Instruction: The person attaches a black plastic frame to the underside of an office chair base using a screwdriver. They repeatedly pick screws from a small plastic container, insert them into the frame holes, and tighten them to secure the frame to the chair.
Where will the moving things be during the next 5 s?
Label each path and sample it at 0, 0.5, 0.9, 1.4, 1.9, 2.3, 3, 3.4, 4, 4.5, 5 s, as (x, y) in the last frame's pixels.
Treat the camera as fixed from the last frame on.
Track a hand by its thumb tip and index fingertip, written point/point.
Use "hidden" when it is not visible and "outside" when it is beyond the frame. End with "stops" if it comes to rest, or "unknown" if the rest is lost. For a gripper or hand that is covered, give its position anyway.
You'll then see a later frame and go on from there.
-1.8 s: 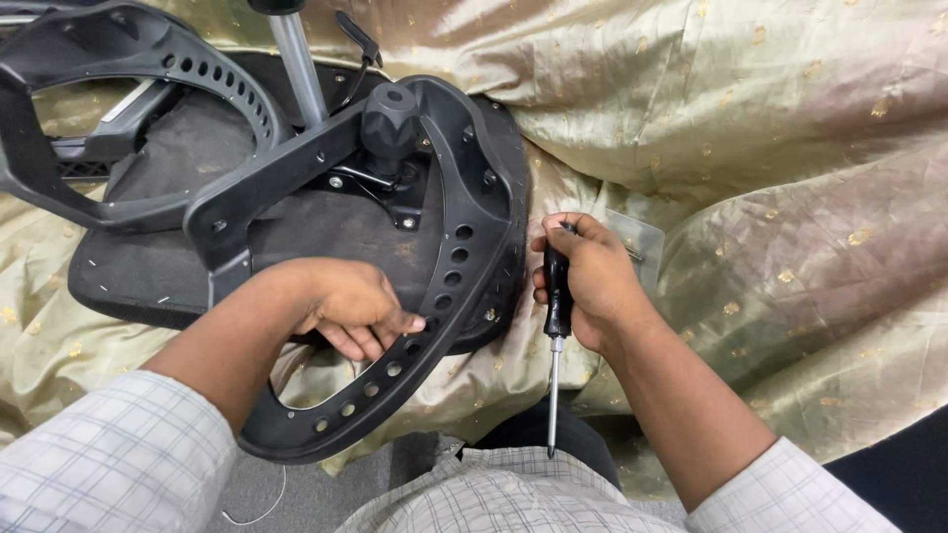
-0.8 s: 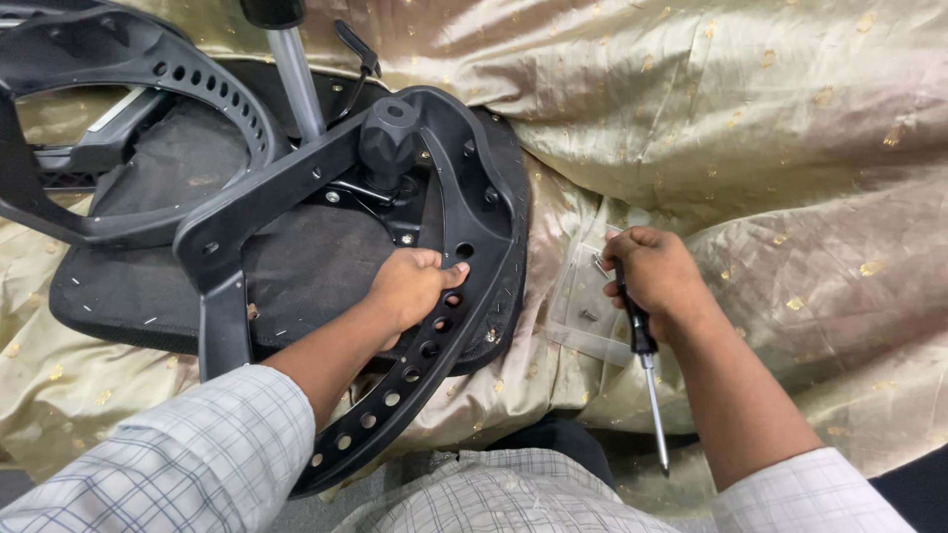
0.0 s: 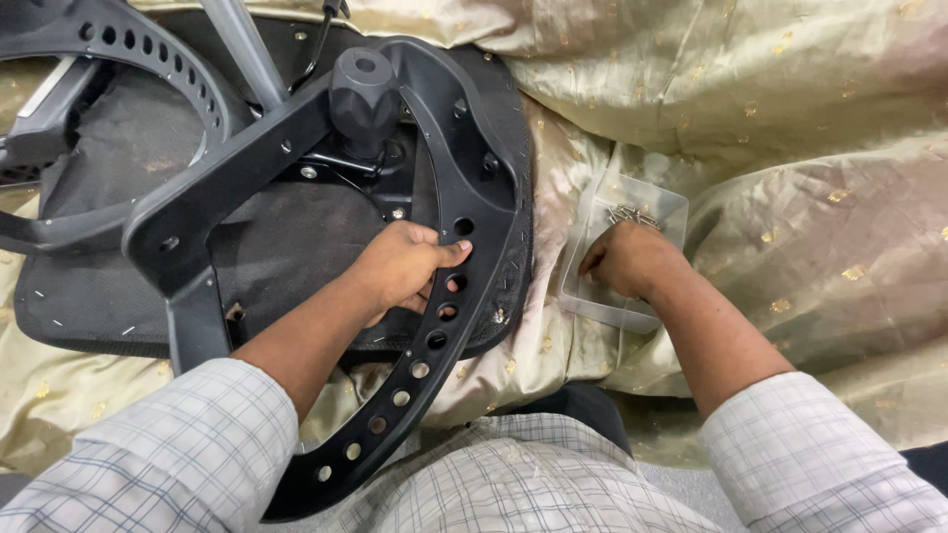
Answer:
black plastic armrest frame: (459, 268) (459, 268) (457, 265) (456, 261) (471, 261) (455, 229) (465, 278) (503, 321) stops
black-handled screwdriver: hidden hidden (657, 322) (599, 308) (562, 313) (565, 314) (577, 325) (582, 343) (584, 321) (586, 315) (587, 308)
small metal screw: hidden hidden hidden (518, 212) (491, 217) (496, 223) (497, 236) (515, 252) (499, 269) stops
left hand: (466, 246)/(460, 274) (465, 246)/(456, 272) (458, 245)/(455, 244) (457, 245)/(461, 248) (471, 241)/(471, 251) (453, 210)/(440, 221) (475, 241)/(468, 233) (499, 299)/(492, 279) (504, 295)/(498, 292) stops
right hand: (598, 280)/(586, 274) (578, 290)/(573, 277) (590, 248)/(593, 251) (521, 219)/(524, 224) (497, 225)/(491, 216) (503, 222)/(500, 224) (509, 226)/(504, 230) (523, 253)/(524, 252) (512, 267)/(505, 256) (518, 259)/(509, 242) (516, 265)/(506, 262)

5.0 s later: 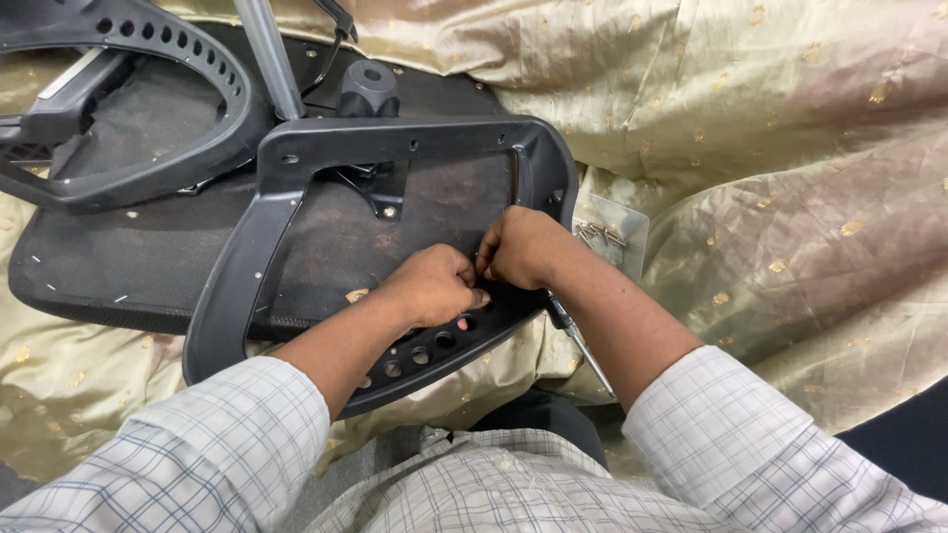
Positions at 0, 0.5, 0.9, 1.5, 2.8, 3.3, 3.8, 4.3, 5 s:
black-handled screwdriver: (560, 315) (560, 317) (557, 316) (564, 236) (531, 173) (570, 204) (558, 213) (547, 209) (519, 203)
left hand: (486, 301)/(474, 303) (487, 301)/(475, 299) (485, 299)/(476, 300) (488, 300)/(481, 305) (481, 305)/(481, 293) (476, 282)/(479, 287) stops
right hand: (493, 275)/(484, 271) (497, 277)/(488, 276) (491, 277)/(486, 272) (592, 166)/(612, 118) (537, 167)/(590, 93) (590, 191)/(657, 114) (574, 197)/(626, 117) (559, 204)/(600, 110) (527, 188)/(525, 96)

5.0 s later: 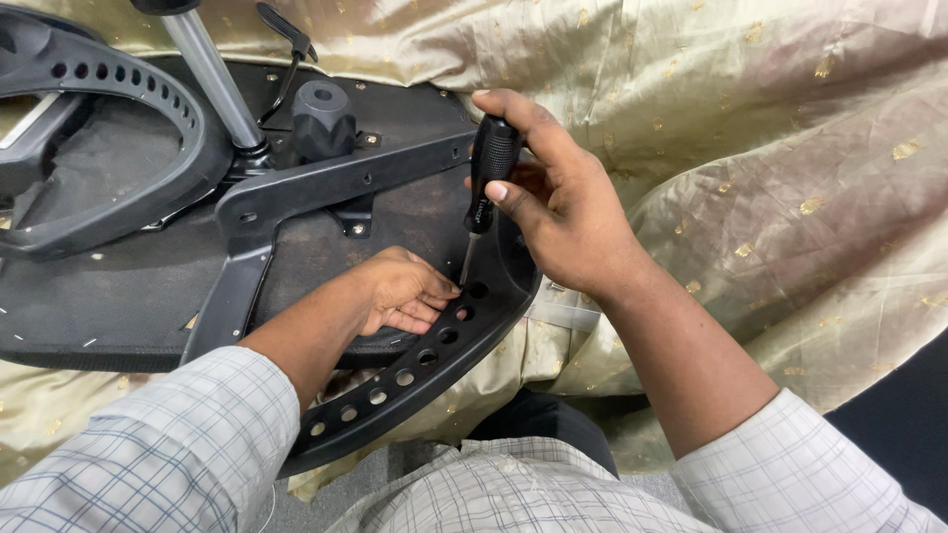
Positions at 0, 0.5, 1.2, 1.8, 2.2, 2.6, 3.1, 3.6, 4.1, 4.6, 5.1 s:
left hand: (457, 289)/(456, 296) (457, 290)/(456, 297) (455, 300)/(456, 294) (452, 299)/(456, 293) (455, 299)/(460, 296) (455, 300)/(458, 293) (455, 301)/(457, 297) (495, 316)/(486, 323) (496, 344)/(465, 329) (474, 316)/(463, 308) (476, 314)/(462, 302)
right hand: (489, 191)/(475, 98) (495, 150)/(471, 85) (495, 137)/(508, 112) (477, 158)/(476, 107) (468, 157)/(486, 119) (481, 150)/(491, 105) (472, 160)/(505, 119) (502, 148)/(499, 85) (457, 183)/(490, 130) (468, 168)/(496, 135) (467, 180)/(491, 129)

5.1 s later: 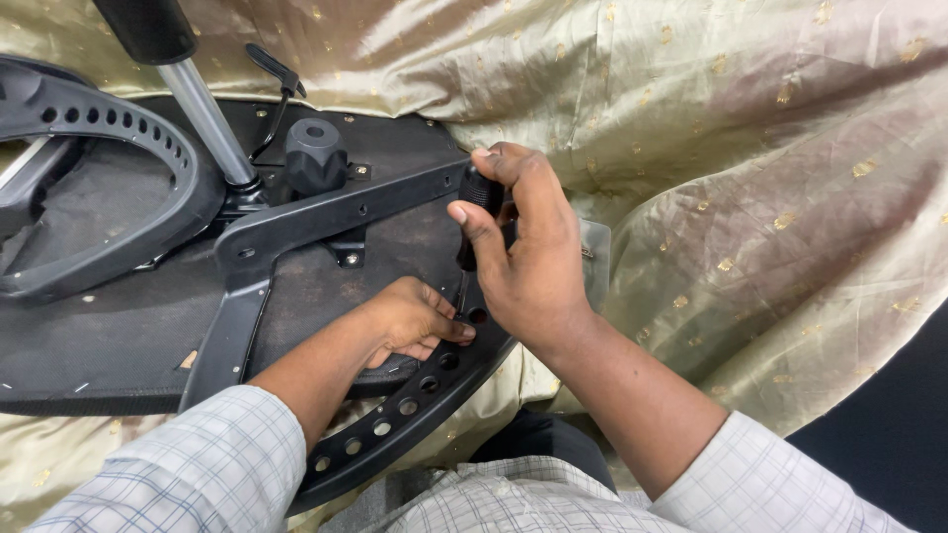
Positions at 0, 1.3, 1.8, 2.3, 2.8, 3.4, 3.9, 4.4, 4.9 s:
black-handled screwdriver: (468, 246) (468, 234) (477, 230) (474, 237) (483, 232) (475, 233) (475, 235) (477, 236) (551, 238)
right hand: (462, 206)/(483, 158) (465, 212)/(460, 142) (481, 195)/(475, 132) (477, 211)/(464, 137) (496, 205)/(499, 138) (485, 205)/(469, 142) (476, 215)/(475, 129) (463, 207)/(481, 140) (565, 176)/(603, 132)

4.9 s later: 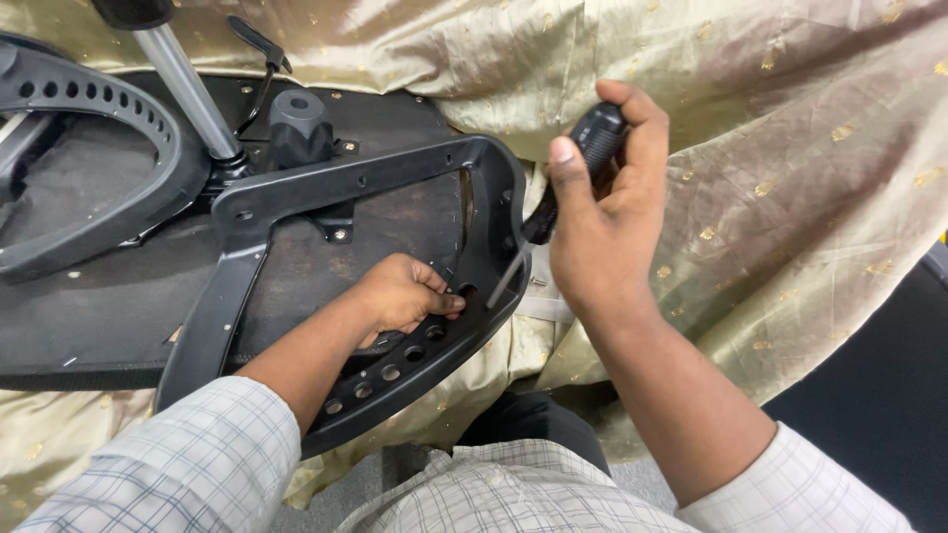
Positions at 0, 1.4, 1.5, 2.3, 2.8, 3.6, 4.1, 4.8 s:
black plastic armrest frame: (447, 323) (291, 369) (288, 365) (342, 384) (331, 403) (386, 428) (369, 449) (362, 470)
black-handled screwdriver: (545, 215) hidden hidden hidden (569, 311) (579, 324) (563, 327) (553, 324)
left hand: (466, 303)/(458, 305) (416, 280)/(404, 284) (414, 279)/(403, 284) (458, 306)/(443, 290) (451, 323)/(442, 300) (479, 332)/(469, 332) (462, 385)/(443, 375) (492, 464)/(458, 377)
right hand: (559, 150)/(600, 102) (488, 306)/(479, 300) (486, 308)/(481, 300) (541, 275)/(534, 272) (490, 254)/(488, 252) (500, 277)/(501, 271) (493, 276)/(493, 270) (487, 264)/(488, 260)

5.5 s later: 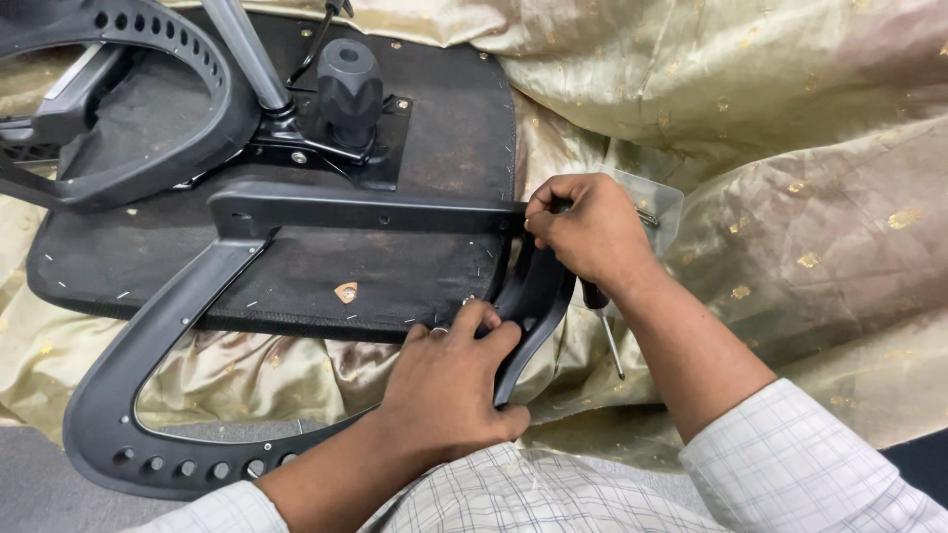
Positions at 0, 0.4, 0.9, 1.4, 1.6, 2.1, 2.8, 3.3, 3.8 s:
black plastic armrest frame: (363, 417) (378, 421) (436, 360) (446, 362) (452, 358) (455, 353) stops
black-handled screwdriver: (595, 295) (606, 267) (605, 263) (616, 248) hidden hidden hidden hidden hidden
small metal screw: (526, 222) (557, 178) (520, 178) (505, 178) (488, 197) (487, 222) hidden hidden hidden
left hand: (511, 425)/(504, 349) (514, 354)/(487, 281) (526, 266)/(493, 255) (492, 240)/(486, 237) (492, 239)/(495, 229) (495, 237)/(494, 241) (487, 228)/(489, 245) stops
right hand: (534, 221)/(532, 224) (568, 169)/(564, 173) (525, 176)/(534, 176) (519, 183)/(509, 169) (506, 195)/(490, 185) (492, 216)/(477, 198) (495, 223)/(482, 200) (498, 225)/(484, 197) (497, 210)/(488, 199)

